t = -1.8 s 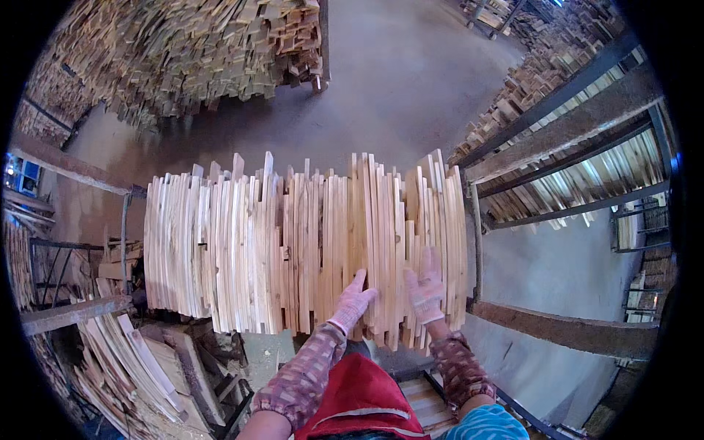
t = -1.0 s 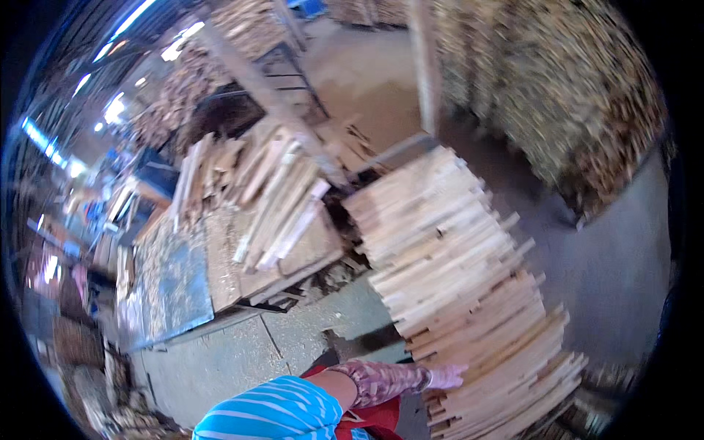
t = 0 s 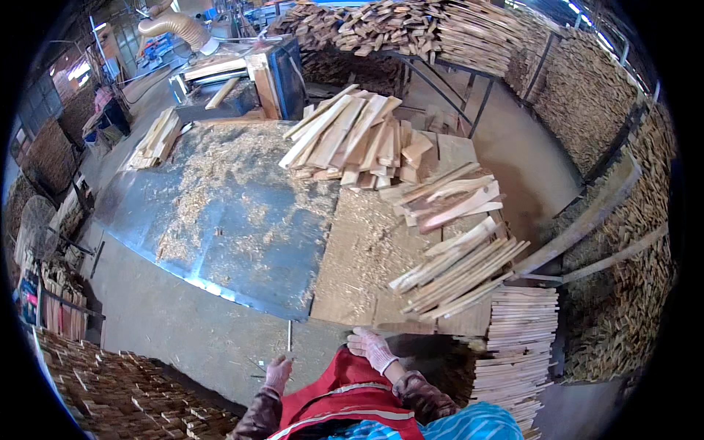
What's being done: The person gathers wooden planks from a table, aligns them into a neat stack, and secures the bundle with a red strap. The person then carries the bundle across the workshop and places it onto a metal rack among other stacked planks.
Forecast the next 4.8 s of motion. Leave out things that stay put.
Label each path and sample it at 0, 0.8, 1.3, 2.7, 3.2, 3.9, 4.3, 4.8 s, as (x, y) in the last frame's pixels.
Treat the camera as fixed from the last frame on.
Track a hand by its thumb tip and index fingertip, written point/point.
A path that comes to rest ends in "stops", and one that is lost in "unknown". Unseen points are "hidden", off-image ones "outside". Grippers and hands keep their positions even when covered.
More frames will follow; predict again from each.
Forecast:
bundle of wooden planks: (445, 197) (445, 197) (443, 182) (432, 198) (344, 256) (311, 266) (302, 248) (308, 262)
left hand: (289, 363)/(291, 359) (240, 346)/(242, 344) (326, 222)/(332, 209) (403, 220)/(401, 210) (300, 282)/(307, 275) (281, 278)/(279, 266) (289, 272)/(285, 255) (290, 281)/(287, 265)
right hand: (360, 331)/(353, 332) (314, 278)/(311, 283) (427, 216)/(440, 222) (411, 230)/(404, 235) (331, 300)/(328, 302) (321, 306)/(324, 311) (294, 281)/(330, 286) (306, 299)/(337, 305)

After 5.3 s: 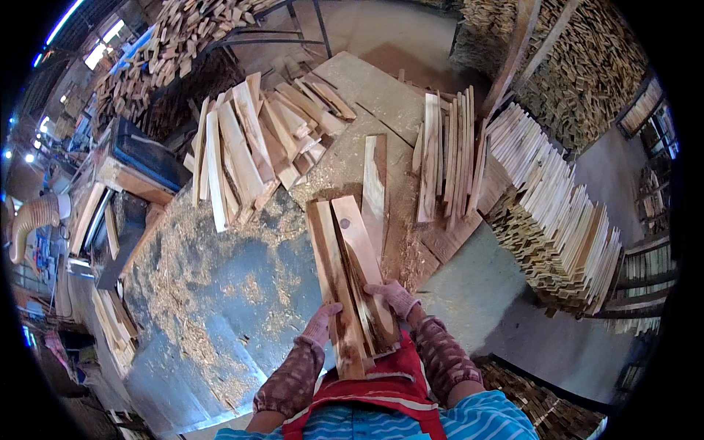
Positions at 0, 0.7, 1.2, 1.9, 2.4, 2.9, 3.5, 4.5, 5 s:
bundle of wooden planks: (351, 280) (381, 209) (378, 211) (347, 257) (266, 229) (320, 264) (581, 295) (617, 371) (612, 397)
left hand: (340, 305)/(343, 304) (366, 238)/(366, 235) (355, 233)/(358, 234) (336, 271)/(330, 254) (297, 330)/(253, 277) (329, 338)/(311, 287) (563, 308)/(561, 281) (622, 350)/(608, 362) (615, 383)/(599, 396)
right hand: (369, 294)/(372, 292) (399, 219)/(398, 223) (400, 222)/(391, 228) (351, 293)/(350, 289) (318, 331)/(311, 305) (331, 349)/(325, 311) (545, 337)/(552, 311) (614, 357)/(607, 374) (614, 393)/(601, 404)

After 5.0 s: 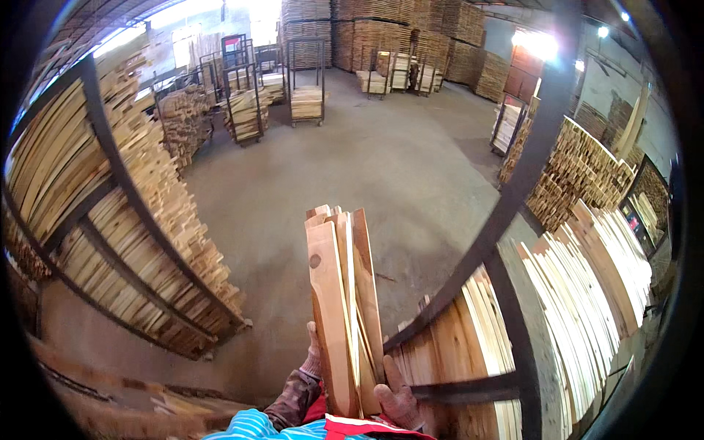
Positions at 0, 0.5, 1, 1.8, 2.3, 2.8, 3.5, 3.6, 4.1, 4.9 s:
bundle of wooden planks: (345, 308) (321, 179) (320, 134) (304, 91) (293, 87) (285, 81) (269, 77) (266, 76) (263, 72) (267, 66)
left hand: (323, 324)/(349, 321) (302, 195)/(306, 189) (311, 140)/(309, 144) (295, 88)/(304, 93) (291, 88)/(292, 94) (285, 79)/(279, 87) (267, 76)/(270, 80) (265, 76)/(268, 80) (260, 71)/(263, 75) (264, 67)/(269, 69)
right hand: (377, 385)/(388, 358) (332, 199)/(333, 201) (326, 146)/(320, 153) (307, 97)/(310, 101) (299, 86)/(299, 91) (293, 79)/(288, 86) (271, 75)/(272, 79) (269, 73)/(271, 76) (268, 69)/(269, 70) (288, 56)/(295, 52)

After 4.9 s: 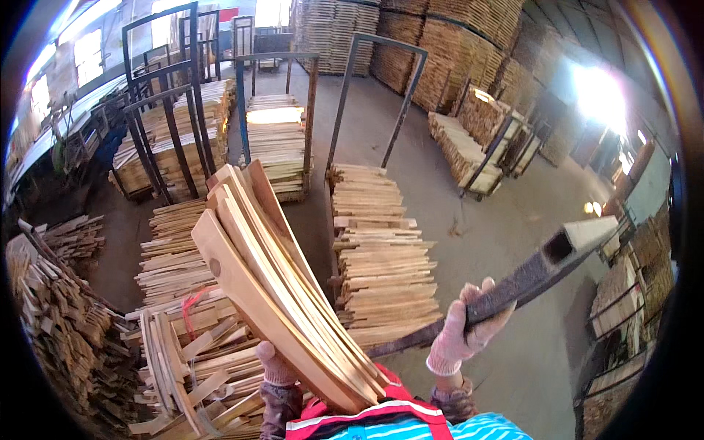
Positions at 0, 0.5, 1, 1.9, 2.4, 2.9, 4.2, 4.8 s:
bundle of wooden planks: (280, 286) (285, 259) (275, 240) (263, 214) (222, 217) (203, 221) (179, 242) (179, 242)
left hand: (266, 342)/(292, 309) (270, 318)/(297, 293) (267, 297)/(283, 274) (277, 238)/(277, 236) (223, 226)/(223, 225) (209, 224)/(205, 232) (179, 240)/(169, 250) (158, 238)/(145, 244)
right hand: (465, 306)/(516, 295) (457, 293)/(507, 280) (434, 207)/(473, 193) (372, 182)/(388, 165) (239, 204)/(230, 220) (216, 221)/(213, 231) (187, 231)/(191, 232) (190, 235)/(192, 233)

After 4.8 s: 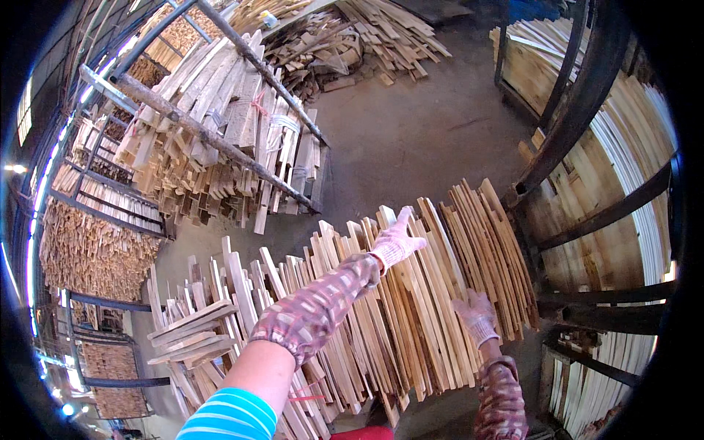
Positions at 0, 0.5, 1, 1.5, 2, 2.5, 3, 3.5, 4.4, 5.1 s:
bundle of wooden planks: (424, 297) (422, 297) (421, 302) (401, 286) (401, 286) hidden hidden hidden hidden hidden
left hand: (422, 243)/(406, 211) (419, 255)/(410, 220) (411, 250)/(410, 222) (421, 369)/(426, 340) outside outside (185, 439)/(187, 435) outside (172, 430)/(173, 430) (146, 418)/(146, 419)
right hand: (455, 303)/(470, 292) (453, 298)/(461, 295) (451, 315)/(468, 311) (454, 308)/(479, 300) (337, 411)/(354, 392) outside (190, 431)/(198, 428) (156, 399)/(160, 399) (151, 378)/(154, 376) (149, 389)/(152, 387)

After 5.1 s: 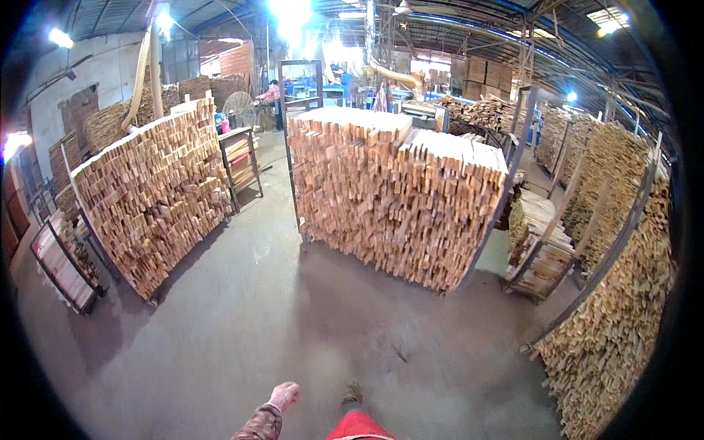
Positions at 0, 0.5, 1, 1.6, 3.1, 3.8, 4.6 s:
left hand: (299, 395)/(297, 394) (251, 355)/(252, 355) (228, 268)/(228, 270) (220, 237)/(220, 239) (272, 162)/(271, 165) (318, 141)/(317, 144) (290, 144)/(290, 145)
right hand: outside (332, 303)/(332, 305) (304, 291)/(306, 292) (262, 204)/(264, 209) (298, 177)/(298, 180) (316, 174)/(315, 176) (307, 138)/(306, 140)

